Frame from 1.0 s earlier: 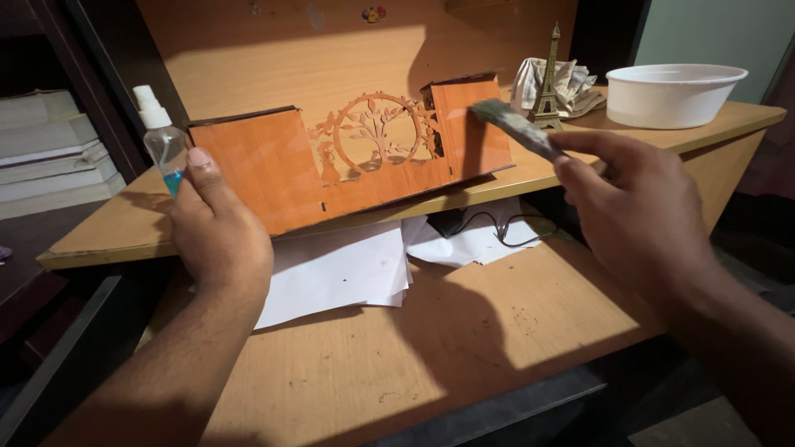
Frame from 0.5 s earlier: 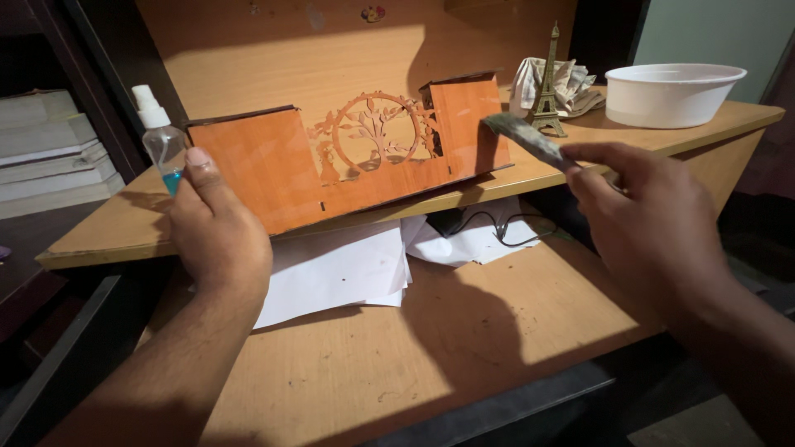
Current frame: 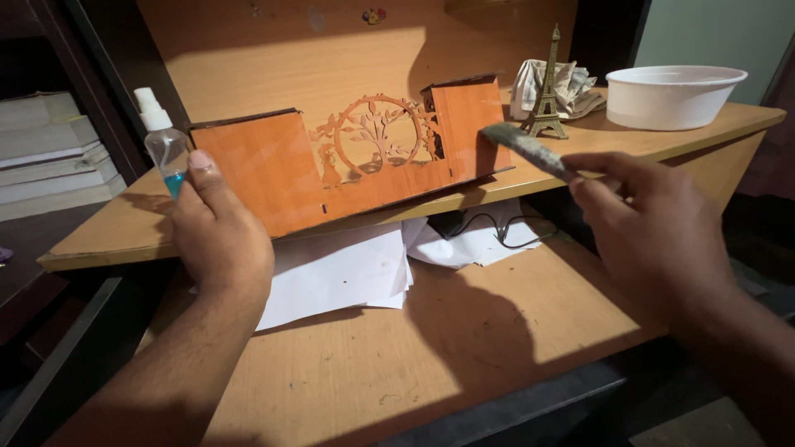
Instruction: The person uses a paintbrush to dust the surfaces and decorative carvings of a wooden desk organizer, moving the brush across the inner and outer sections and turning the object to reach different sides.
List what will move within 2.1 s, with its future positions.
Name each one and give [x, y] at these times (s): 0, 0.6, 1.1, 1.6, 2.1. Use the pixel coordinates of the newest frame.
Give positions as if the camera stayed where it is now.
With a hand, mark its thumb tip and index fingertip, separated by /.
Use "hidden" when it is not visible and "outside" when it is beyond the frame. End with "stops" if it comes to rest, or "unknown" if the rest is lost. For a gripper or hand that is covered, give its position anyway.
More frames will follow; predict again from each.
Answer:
paintbrush: [534, 153] [525, 160] [525, 130] [490, 150] [525, 180]
right hand: [583, 184]/[577, 170] [581, 196]/[571, 175] [569, 165]/[567, 144] [545, 187]/[534, 165] [579, 216]/[569, 198]

